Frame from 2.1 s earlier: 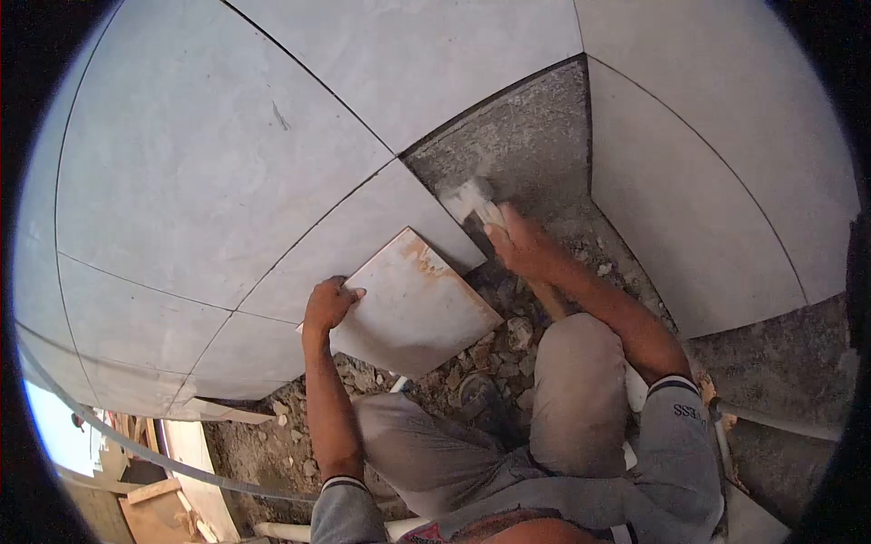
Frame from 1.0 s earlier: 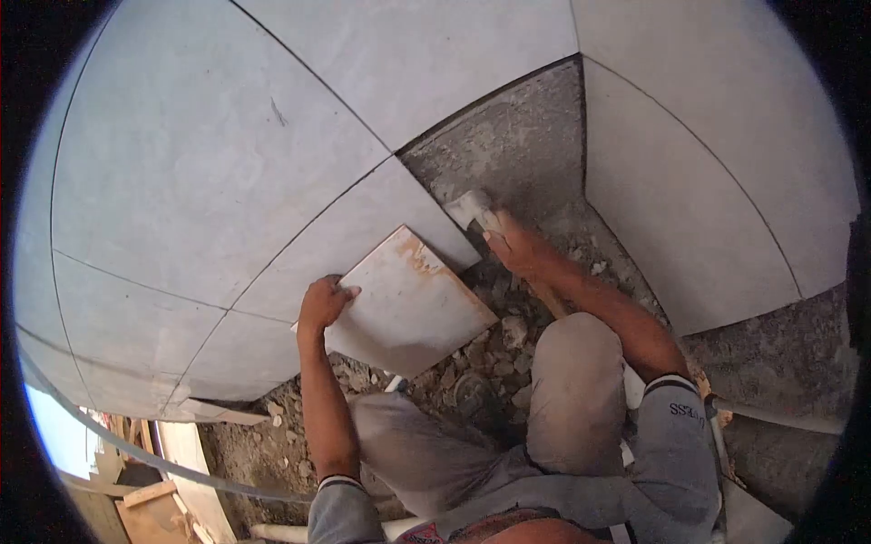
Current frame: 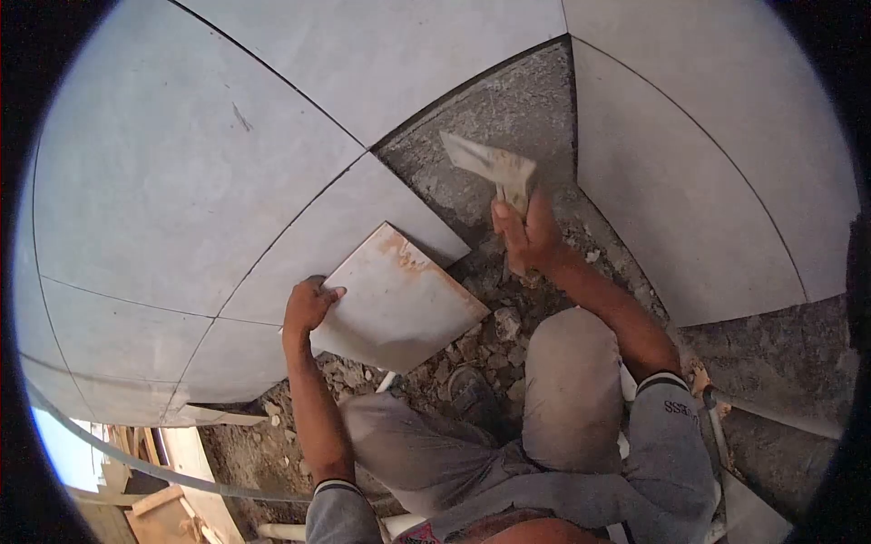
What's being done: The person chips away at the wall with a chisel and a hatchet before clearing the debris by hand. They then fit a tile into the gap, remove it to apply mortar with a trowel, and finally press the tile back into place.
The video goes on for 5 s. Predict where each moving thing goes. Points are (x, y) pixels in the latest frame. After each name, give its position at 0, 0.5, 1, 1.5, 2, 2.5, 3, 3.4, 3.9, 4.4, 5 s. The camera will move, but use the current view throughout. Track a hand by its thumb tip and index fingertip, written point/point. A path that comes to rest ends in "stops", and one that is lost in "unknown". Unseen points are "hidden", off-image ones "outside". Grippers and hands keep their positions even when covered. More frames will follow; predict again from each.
hatchet with wooden handle: (512, 199) (491, 223) (480, 228) (502, 242) (482, 232) (493, 236) (495, 235) (507, 242) (488, 229) (482, 223) (479, 224)
right hand: (492, 214)/(499, 210) (484, 234)/(492, 217) (474, 246)/(479, 231) (479, 249)/(484, 232) (477, 249)/(485, 235) (479, 250)/(489, 232) (481, 250)/(489, 232) (486, 251)/(489, 237) (484, 244)/(491, 231) (480, 232)/(485, 219) (478, 234)/(486, 225)

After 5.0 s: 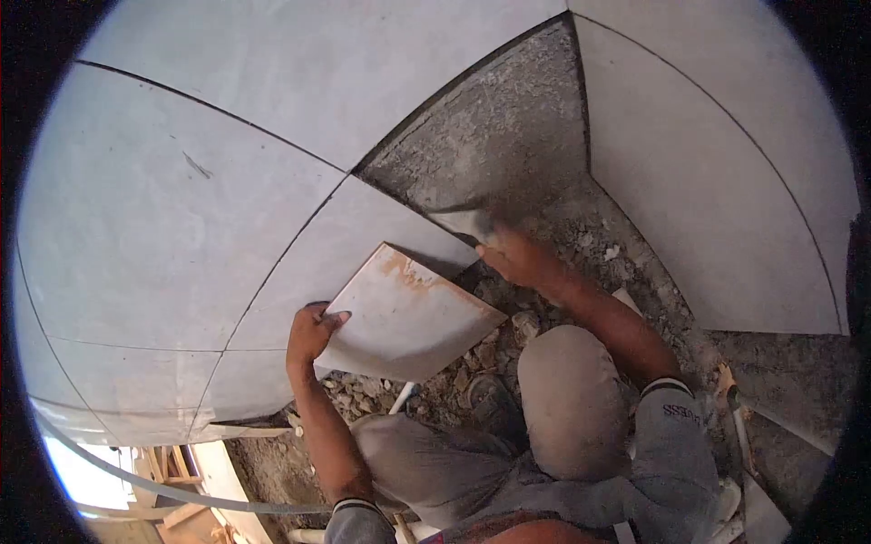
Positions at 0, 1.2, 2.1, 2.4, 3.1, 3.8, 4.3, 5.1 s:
hatchet with wooden handle: (486, 235) (516, 248) (530, 246) (515, 249) (506, 252) (507, 237) (506, 242) (520, 245)
right hand: (485, 248)/(495, 234) (504, 261)/(511, 258) (514, 268)/(523, 256) (510, 258)/(522, 260) (509, 268)/(516, 246) (506, 252)/(517, 254) (501, 254)/(507, 256) (511, 262)/(519, 251)

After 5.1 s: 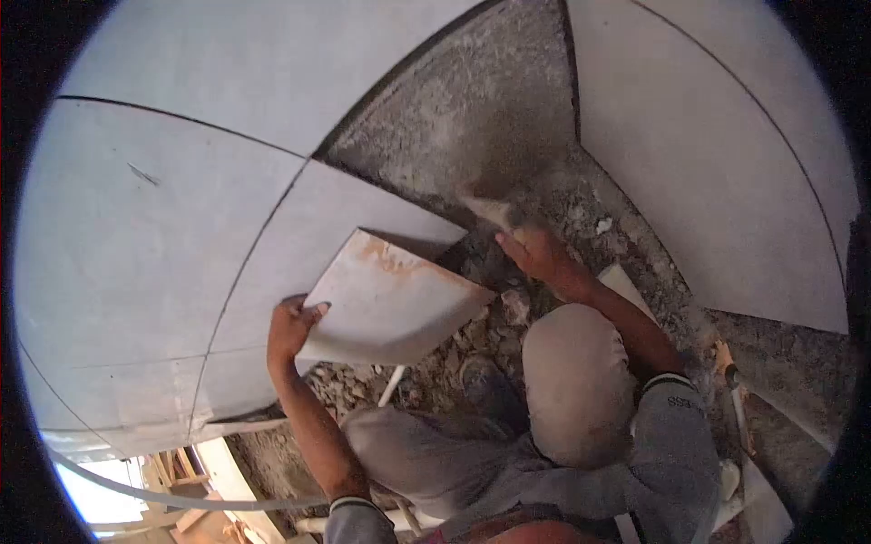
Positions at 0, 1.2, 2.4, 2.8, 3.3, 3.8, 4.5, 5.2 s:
white ceramic tile with orange stain: (386, 302) (384, 304) (392, 342) (399, 316) (451, 244) (447, 271) (445, 273) (415, 286)
hatchet with wooden handle: (506, 222) (497, 238) (622, 256) stops
left hand: (324, 307)/(315, 308) (325, 307)/(318, 308) (363, 315)/(350, 291) (362, 291)/(345, 261) (367, 281)/(354, 255) (332, 293)/(331, 281) (343, 309)/(332, 296) (351, 278)/(334, 264)
right hand: (497, 240)/(505, 228) (497, 254)/(506, 241) (576, 249)/(578, 230) (535, 334)/(558, 309) (558, 249)/(555, 253) (580, 229)/(580, 229) (576, 244)/(564, 249) (509, 271)/(524, 275)

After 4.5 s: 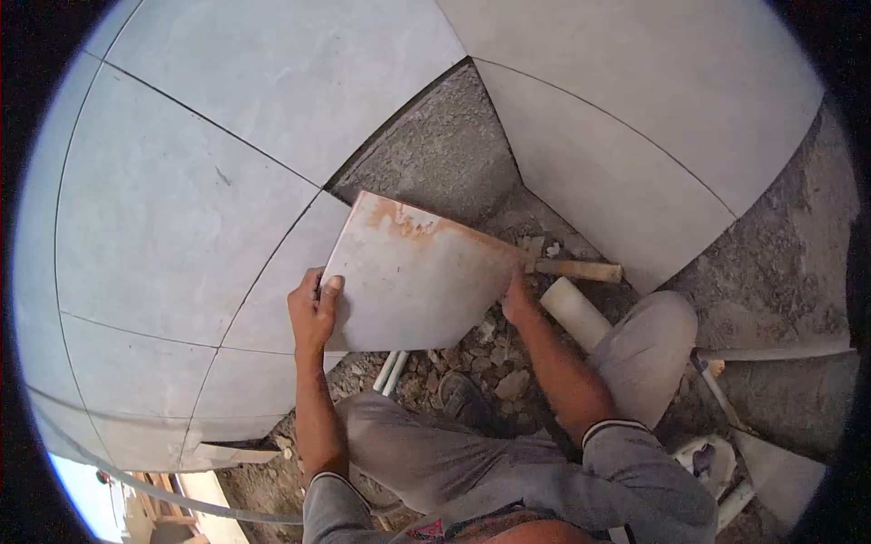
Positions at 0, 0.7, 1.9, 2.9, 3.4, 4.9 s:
white ceramic tile with orange stain: (411, 275) (386, 272) (433, 208) (443, 178) (437, 178) (430, 175)
left hand: (337, 275)/(331, 275) (344, 263)/(333, 257) (352, 274)/(347, 236) (363, 212)/(356, 197) (350, 206)/(341, 195) (334, 202)/(322, 198)
right hand: (519, 258)/(516, 269) (470, 289)/(488, 298) (491, 231)/(491, 238) (492, 220)/(485, 227) (491, 224)/(485, 228) (490, 222)/(491, 224)

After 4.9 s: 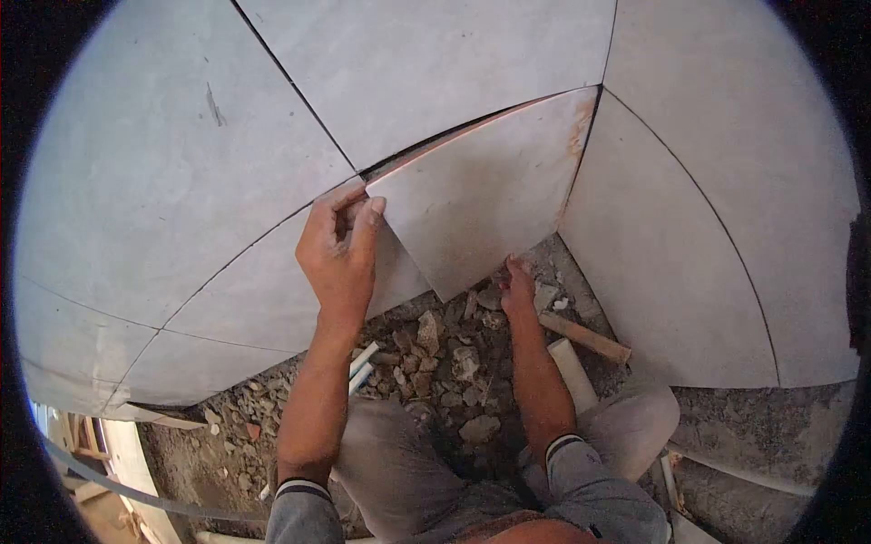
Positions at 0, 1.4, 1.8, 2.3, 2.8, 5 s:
left hand: (376, 204)/(358, 189) (377, 187)/(358, 188) (391, 225)/(360, 189) (380, 231)/(364, 189) (408, 231)/(370, 189) unknown
right hand: (510, 257)/(510, 258) (506, 251)/(508, 250) (506, 251)/(506, 249) (500, 249)/(506, 243) (512, 238)/(509, 245) unknown

